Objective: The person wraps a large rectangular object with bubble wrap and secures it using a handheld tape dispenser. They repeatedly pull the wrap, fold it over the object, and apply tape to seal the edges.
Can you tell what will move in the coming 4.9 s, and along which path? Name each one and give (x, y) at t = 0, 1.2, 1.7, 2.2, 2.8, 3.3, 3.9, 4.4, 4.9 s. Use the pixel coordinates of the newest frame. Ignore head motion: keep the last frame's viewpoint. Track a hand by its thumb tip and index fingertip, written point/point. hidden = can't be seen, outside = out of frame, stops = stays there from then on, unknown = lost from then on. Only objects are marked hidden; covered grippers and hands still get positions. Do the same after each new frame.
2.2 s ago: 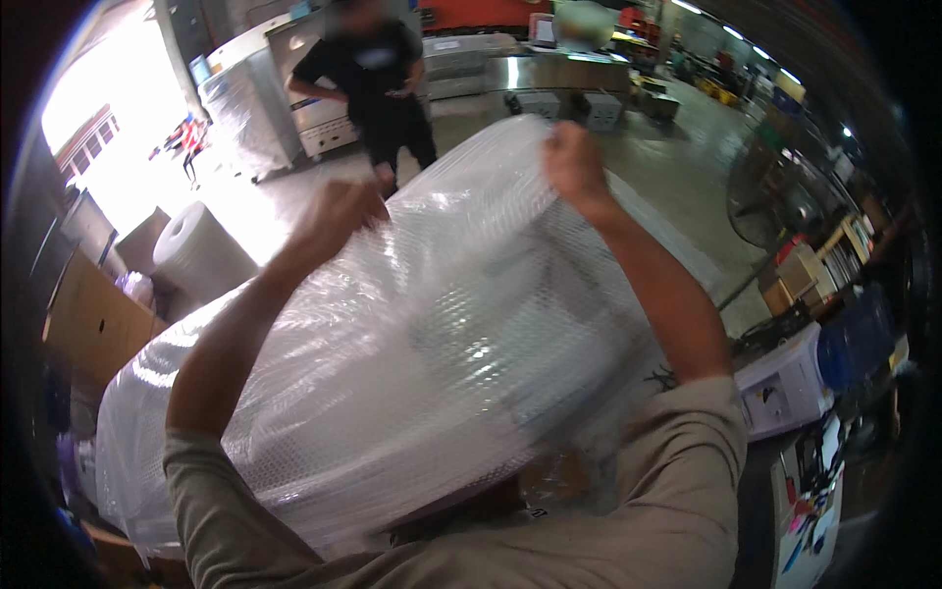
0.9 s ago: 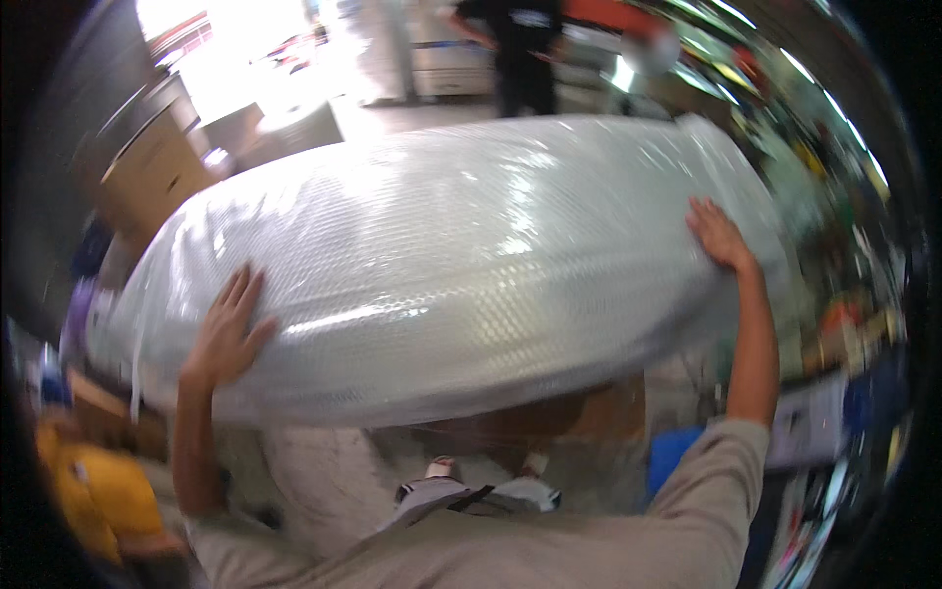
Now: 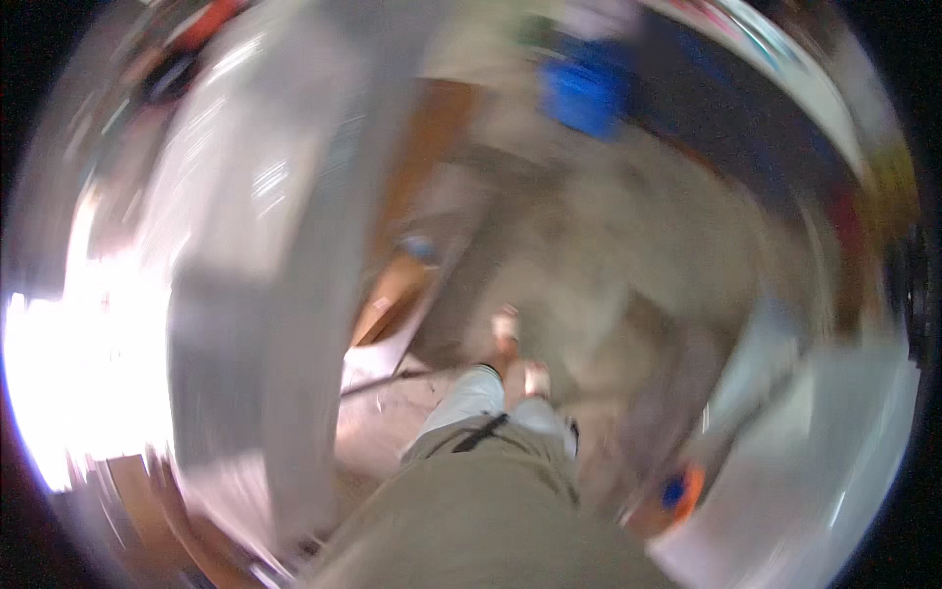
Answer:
large bubble wrap sheet: (265, 265) (265, 265) (265, 265) (265, 265) (265, 265) (232, 266) (231, 275) (238, 262) (261, 266)
blue and orange tape dispenser: (680, 493) (175, 326) (157, 306) (148, 296) (172, 308) (168, 312) (263, 325) (339, 319) (390, 349)
left hand: (179, 384)/(178, 369) (142, 310)/(161, 294) (135, 279)/(152, 276) (156, 253)/(145, 235) (163, 256)/(156, 239) (208, 309)/(175, 298) (192, 299)/(184, 294) (306, 318)/(294, 284) (338, 334)/(323, 301)
right hand: (676, 463)/(695, 467) (210, 345)/(214, 304) (180, 326)/(195, 290) (163, 283)/(190, 293) (190, 296)/(219, 307) (177, 283)/(209, 294) (269, 312)/(295, 316) (338, 319)/(358, 320) (390, 353)/(412, 343)

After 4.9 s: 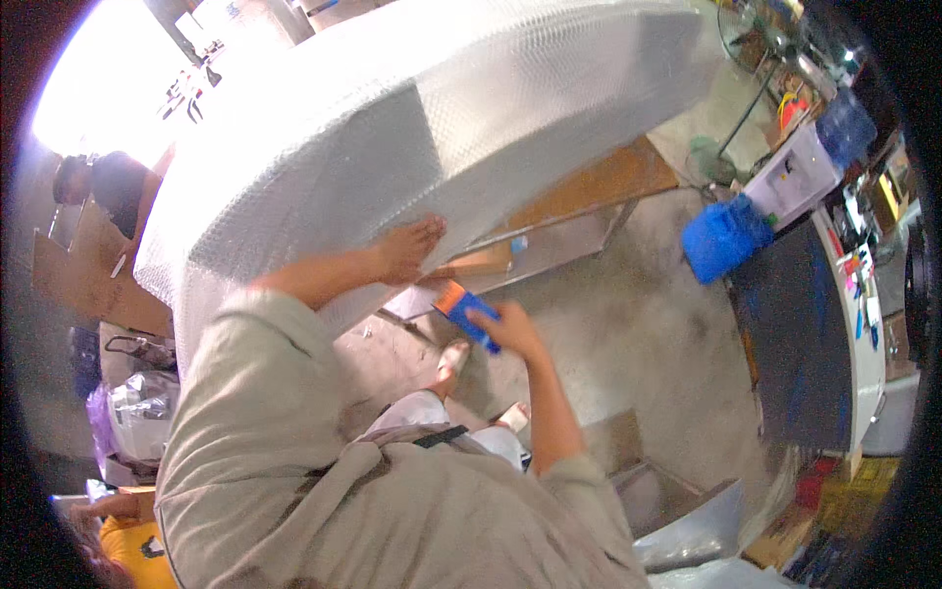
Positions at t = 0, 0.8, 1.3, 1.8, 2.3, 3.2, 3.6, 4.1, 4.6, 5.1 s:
large bubble wrap sheet: (405, 147) (251, 136) (272, 186) (305, 193) (356, 171) (233, 204) (233, 204) (246, 221) (322, 219) (437, 146)
blue and orange tape dispenser: (468, 314) (257, 186) (240, 218) (364, 275) (418, 344) (202, 278) (184, 309) (310, 331) (360, 349) (512, 364)
left hand: (433, 263)/(441, 225) (260, 73)/(260, 57) (278, 203)/(262, 154) (271, 188)/(267, 159) (374, 295)/(388, 270) (210, 142)/(205, 112) (235, 271)/(214, 217) (203, 252)/(196, 239) (320, 336)/(336, 312) (383, 368)/(379, 331)
right hand: (465, 316)/(481, 322) (276, 184)/(303, 215) (264, 197)/(292, 244) (371, 285)/(381, 296) (418, 343)/(445, 337) (217, 276)/(245, 288) (198, 309)/(234, 329) (319, 339)/(334, 345) (360, 355)/(383, 366) (505, 367)/(518, 379)

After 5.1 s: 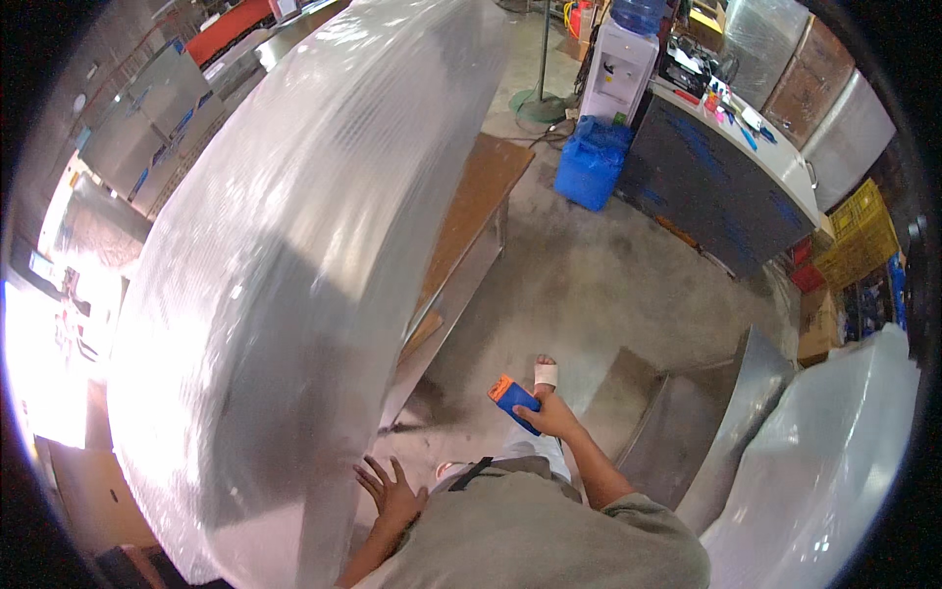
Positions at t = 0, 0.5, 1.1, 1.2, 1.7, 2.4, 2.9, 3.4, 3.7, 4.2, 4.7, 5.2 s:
large bubble wrap sheet: (294, 287) (294, 287) (294, 287) (294, 287) (294, 287) (294, 287) (294, 287) (294, 287) (294, 287) (294, 287) (392, 65) (408, 85)
blue and orange tape dispenser: (515, 402) (485, 189) (487, 162) (487, 162) (487, 162) (479, 170) (490, 186) (507, 87) (475, 41) (451, 32) (465, 26) (479, 38)
left hand: (417, 483)/(388, 457) (446, 123)/(422, 103) (393, 34)/(374, 32) (390, 37)/(374, 36) (391, 35)/(380, 35) (451, 29)/(421, 18) (465, 125)/(456, 136) (495, 35)/(492, 47) outside (363, 30)/(349, 22) (421, 42)/(405, 30) (406, 35)/(399, 37)
right hand: (512, 408)/(527, 407) (504, 206)/(499, 197) outside outside outside (491, 163)/(474, 158) (505, 183)/(495, 173) (524, 83)/(515, 75) (485, 26)/(484, 39) (452, 10)/(463, 28) (468, 3)/(479, 22) (485, 17)/(492, 39)

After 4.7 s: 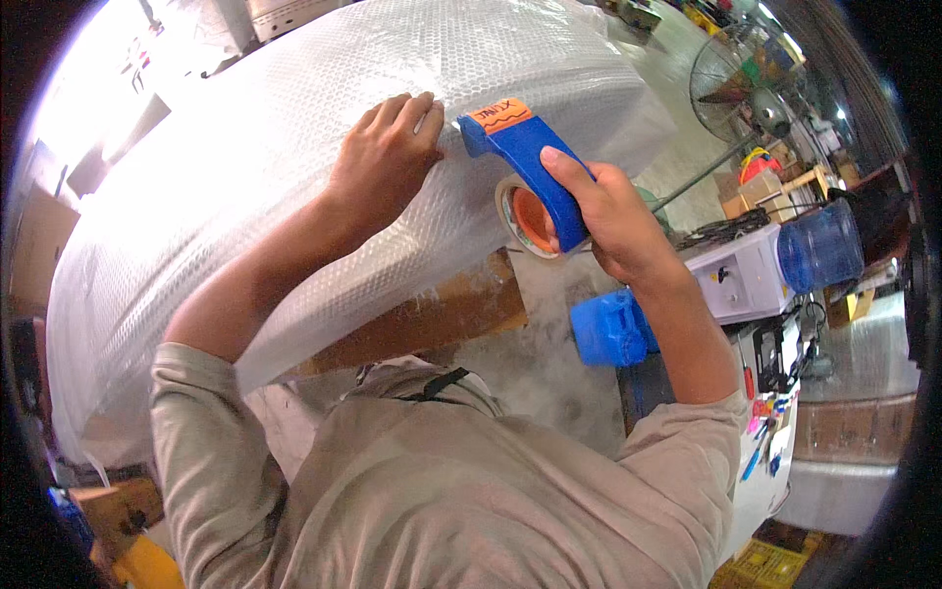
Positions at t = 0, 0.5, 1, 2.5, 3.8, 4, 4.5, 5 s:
large bubble wrap sheet: (331, 191) (346, 221) (351, 210) (427, 101) (441, 169) (406, 173) (518, 127) (518, 127)
blue and orange tape dispenser: (525, 174) (537, 205) (475, 225) (572, 135) (497, 267) (519, 269) (631, 224) (628, 116)
left hand: (438, 149)/(429, 109) (427, 118)/(423, 111) (464, 173)/(479, 143) (457, 15)/outside (501, 235)/(537, 206) (469, 242)/(497, 224) (640, 179)/(634, 185) (517, 10)/outside
right hand: (549, 149)/(541, 197) (560, 196)/(543, 234) (481, 231)/(480, 249) (594, 117)/(588, 160) (503, 261)/(514, 280) (518, 262)/(534, 261) (649, 238)/(647, 225) (649, 100)/(638, 131)

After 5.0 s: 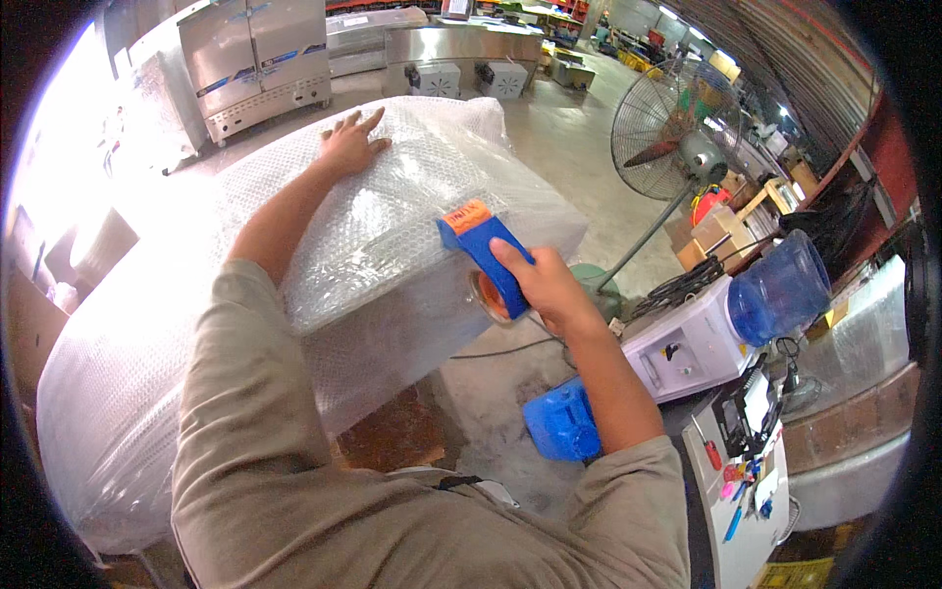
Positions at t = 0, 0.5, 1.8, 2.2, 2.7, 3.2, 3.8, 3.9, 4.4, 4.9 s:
large bubble wrap sheet: (339, 272) (339, 272) (385, 306) (413, 278) (418, 247) (441, 206) (441, 206) (441, 206) (454, 182) (451, 190)
blue and orange tape dispenser: (487, 259) (527, 304) (438, 386) (439, 392) (548, 363) (575, 161) (308, 159) (323, 168) stops
left hand: (383, 138)/(379, 112) (436, 246)/(436, 210) (412, 373)/(431, 347) (405, 383)/(426, 359) (397, 391)/(404, 363) (471, 407)/(448, 394) (557, 239)/(542, 258) (560, 218)/(550, 237) (549, 208)/(550, 226) (559, 211)/(560, 224)
right hand: (496, 244)/(495, 279) (546, 288)/(533, 323) (442, 386)/(446, 391) (440, 395)/(440, 394) (555, 355)/(555, 372) (594, 158)/(571, 161) (326, 163)/(303, 153) (332, 159)/(303, 150) (477, 117)/(467, 143) (454, 126)/(448, 130)

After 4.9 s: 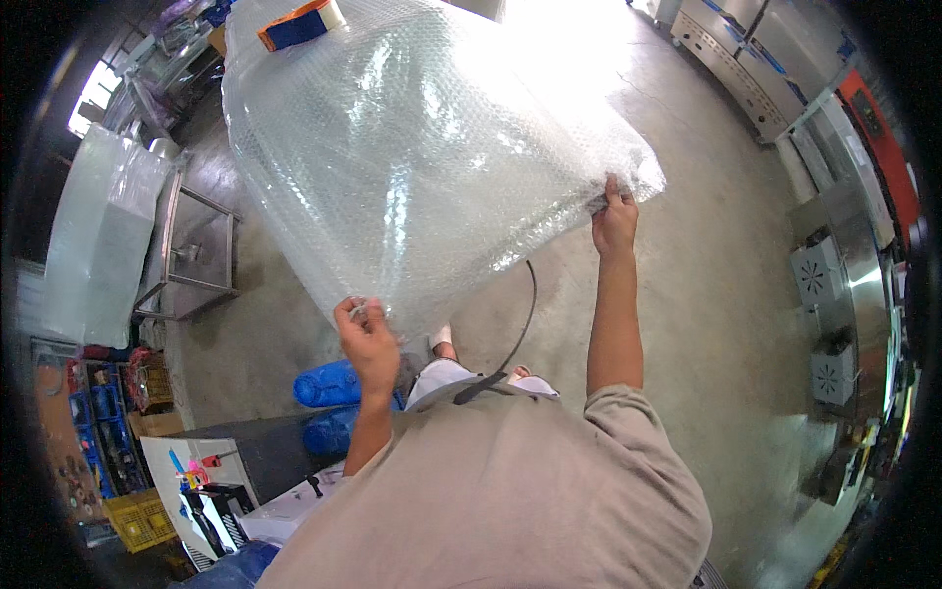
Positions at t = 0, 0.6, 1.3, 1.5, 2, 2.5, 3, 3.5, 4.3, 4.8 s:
large bubble wrap sheet: (419, 155) (365, 133) (402, 164) (402, 164) (402, 164) (402, 195) (413, 177) (426, 158) (438, 173) (427, 158)
blue and orange tape dispenser: (300, 25) (300, 25) (400, 305) (426, 346) (446, 335) (454, 338) (448, 338) (520, 362) (509, 286) (525, 301)
left hand: (375, 299)/(365, 300) (440, 287)/(424, 227) (317, 277)/(350, 243) (383, 312)/(396, 308) (363, 217)/(370, 197) (413, 336)/(446, 309) (394, 345)/(435, 316) (439, 345)/(439, 323) (453, 165)/(460, 144) (449, 286)/(481, 267)
right hand: (613, 175)/(609, 172) (336, 15)/outside (425, 353)/(449, 314) (436, 385)/(459, 356) (449, 349)/(451, 335) (455, 344)/(458, 348) (446, 343)/(451, 348) (521, 361)/(514, 374) (511, 294)/(511, 300) (512, 302)/(537, 308)

